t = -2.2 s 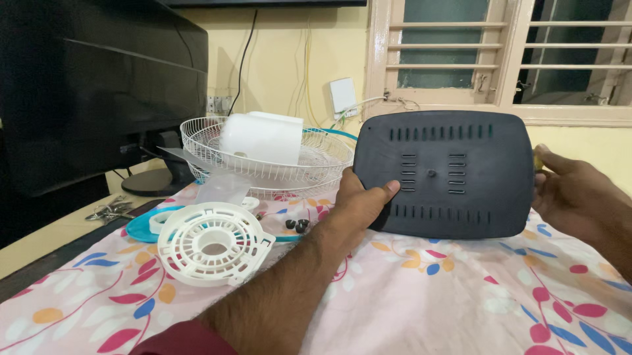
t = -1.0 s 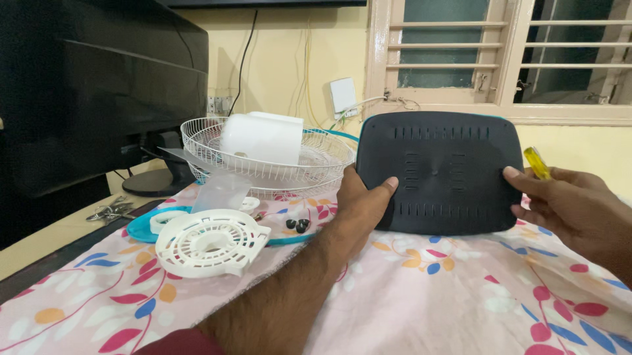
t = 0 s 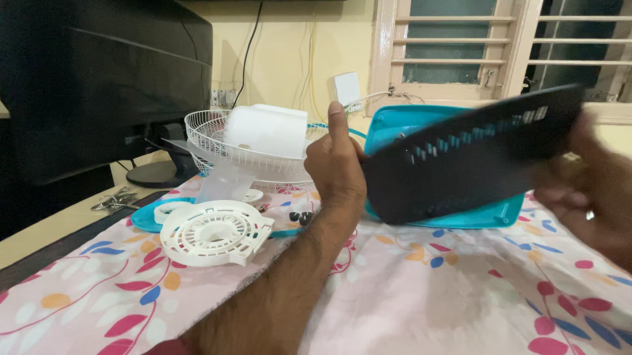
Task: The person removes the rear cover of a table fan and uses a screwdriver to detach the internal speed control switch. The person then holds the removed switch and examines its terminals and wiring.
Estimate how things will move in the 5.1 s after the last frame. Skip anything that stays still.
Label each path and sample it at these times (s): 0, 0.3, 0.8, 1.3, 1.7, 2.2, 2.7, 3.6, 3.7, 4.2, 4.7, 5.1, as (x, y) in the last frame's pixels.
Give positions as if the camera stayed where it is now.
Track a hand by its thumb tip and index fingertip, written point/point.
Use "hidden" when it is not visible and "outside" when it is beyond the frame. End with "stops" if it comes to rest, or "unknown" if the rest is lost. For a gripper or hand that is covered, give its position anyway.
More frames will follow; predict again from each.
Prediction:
black vented base cover: (469, 160) (568, 113) (562, 147) (559, 168) (547, 196) (579, 210) stops
yellow screwdriver: hidden hidden hidden (600, 142) (576, 168) (534, 136) (491, 161) (508, 157) (497, 162) (482, 169) (476, 183) (474, 181)
left hand: (331, 106)/(357, 159) (365, 132)/(375, 171) (379, 151)/(385, 178) (380, 152)/(386, 180) (381, 154)/(385, 182) (387, 162)/(385, 170) (391, 182)/(387, 166) (390, 194)/(391, 176) (391, 193)/(391, 176) (412, 171)/(404, 147) (447, 172)/(439, 153) (445, 171)/(439, 155)
right hand: (563, 147)/(542, 180) (574, 142)/(557, 170) (575, 137)/(573, 158) (561, 156)/(571, 171) (559, 174)/(576, 184) (536, 95)/(509, 126) (493, 145)/(488, 157) (504, 151)/(507, 148) (501, 158)/(506, 154) (482, 166)/(474, 171) (471, 172)/(466, 183) (467, 170)/(463, 181)

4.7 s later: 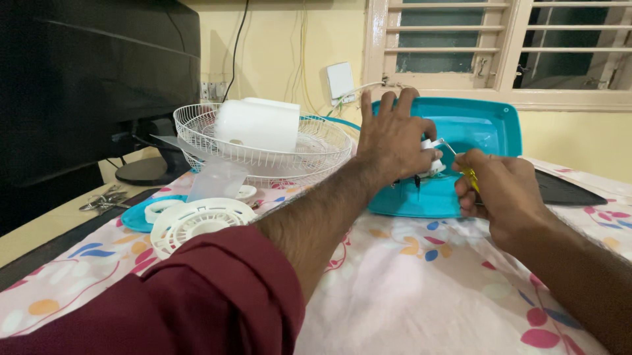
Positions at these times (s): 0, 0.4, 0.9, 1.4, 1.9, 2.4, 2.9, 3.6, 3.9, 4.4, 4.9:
yellow screwdriver: (467, 172) (466, 169) (451, 148) (453, 145) (451, 144) (462, 146) (453, 149) (466, 170) (471, 165) (452, 141) (454, 150)
right hand: (462, 160)/(457, 172) (458, 158)/(454, 170) (456, 147)/(471, 148) (459, 149)/(470, 156) (462, 158)/(464, 149) (468, 143)/(473, 157) (465, 156)/(452, 157) (464, 152)/(458, 157) (459, 148)/(451, 150) (460, 151)/(465, 148) (465, 152)/(458, 164)

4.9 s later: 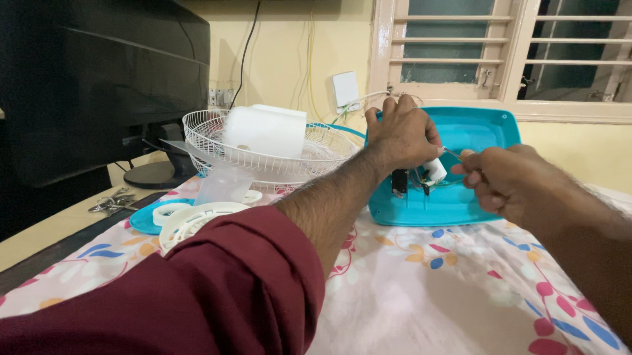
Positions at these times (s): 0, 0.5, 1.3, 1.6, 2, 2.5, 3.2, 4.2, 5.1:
yellow screwdriver: (457, 157) (456, 154) (467, 152) (465, 152) (464, 151) (477, 151) (469, 146) (504, 155) (466, 152)
left hand: (438, 159)/(430, 154) (432, 161)/(430, 155) (432, 158)/(427, 154) (431, 158)/(427, 153) (432, 159)/(427, 152) (430, 157)/(426, 150) (438, 157)/(432, 150) (442, 143)/(437, 134) (437, 161)/(440, 153)
right hand: (468, 159)/(461, 171) (464, 156)/(457, 164) (472, 154)/(478, 165) (474, 156)/(483, 160) (483, 167)/(468, 171) (483, 163)/(476, 127) (470, 148)/(475, 140) (484, 157)/(501, 156) (483, 169)/(461, 164)

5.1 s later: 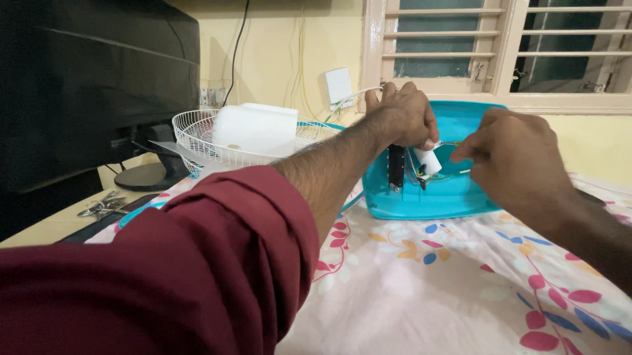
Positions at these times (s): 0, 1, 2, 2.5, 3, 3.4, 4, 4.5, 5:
yellow screwdriver: (460, 144) (474, 139) (480, 138) (479, 138) (478, 139) (477, 151) (481, 136) (462, 126) (517, 139)
left hand: (432, 153)/(434, 145) (433, 153)/(435, 146) (435, 153)/(434, 144) (433, 153)/(434, 144) (434, 153)/(432, 145) (423, 150)/(427, 141) (413, 151)/(418, 146) (411, 152)/(418, 144) (431, 159)/(432, 142)
right hand: (477, 160)/(456, 156) (469, 134)/(480, 120) (462, 147)/(479, 130) (469, 148)/(475, 126) (475, 149)/(469, 135) (476, 165)/(476, 145) (444, 152)/(456, 154) (442, 144)/(446, 139) (468, 160)/(472, 159)

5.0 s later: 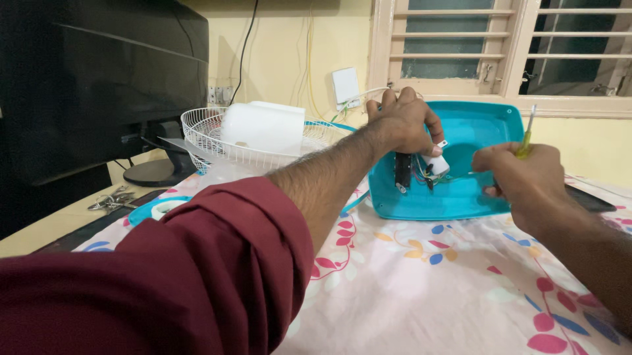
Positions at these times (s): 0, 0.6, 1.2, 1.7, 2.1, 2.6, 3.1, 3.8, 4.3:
yellow screwdriver: (525, 143) (500, 152) (483, 158) (510, 165) (512, 163) (512, 163) (506, 155) (508, 156) (538, 147)
white cylindrical capacitor: (436, 161) (432, 148) (439, 159) (463, 151) (464, 152) (461, 148) (462, 157) (465, 158) (469, 163)
left hand: (438, 162)/(439, 145) (436, 136)/(423, 131) (449, 146)/(444, 133) (416, 148)/(430, 143) (432, 193)/(438, 154) (435, 181)/(437, 156) (417, 176)/(429, 164) (401, 163)/(420, 130) (409, 167)/(419, 144)
right hand: (475, 163)/(480, 163) (468, 156)/(458, 162) (447, 152)/(436, 165) (478, 146)/(464, 152) (481, 146)/(470, 152) (482, 140)/(470, 145) (468, 151)/(459, 158) (469, 157)/(464, 162) (487, 154)/(493, 152)

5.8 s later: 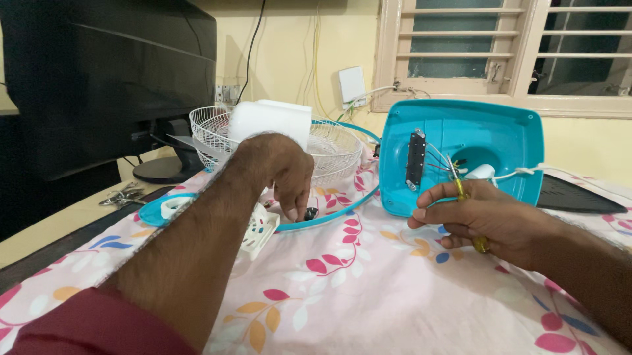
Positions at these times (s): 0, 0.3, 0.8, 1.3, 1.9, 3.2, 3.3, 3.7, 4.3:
yellow screwdriver: (464, 202) (466, 202) (496, 162) (440, 145) (453, 150) (445, 137) (440, 136) (447, 136) (457, 137)
left hand: (285, 221)/(298, 219) (285, 212)/(296, 210) (388, 155)/(388, 146) (418, 147)/(385, 145) (415, 148)/(388, 149) (420, 159)/(402, 143) (419, 160)/(401, 144) (418, 160)/(399, 142) (414, 158)/(394, 143)
right hand: (418, 210)/(424, 209) (422, 216)/(422, 211) (457, 176)/(462, 176) (441, 153)/(443, 150) (453, 142)/(453, 155) (448, 144)/(449, 139) (451, 140)/(452, 141) (436, 140)/(442, 146) (435, 138)/(451, 145)

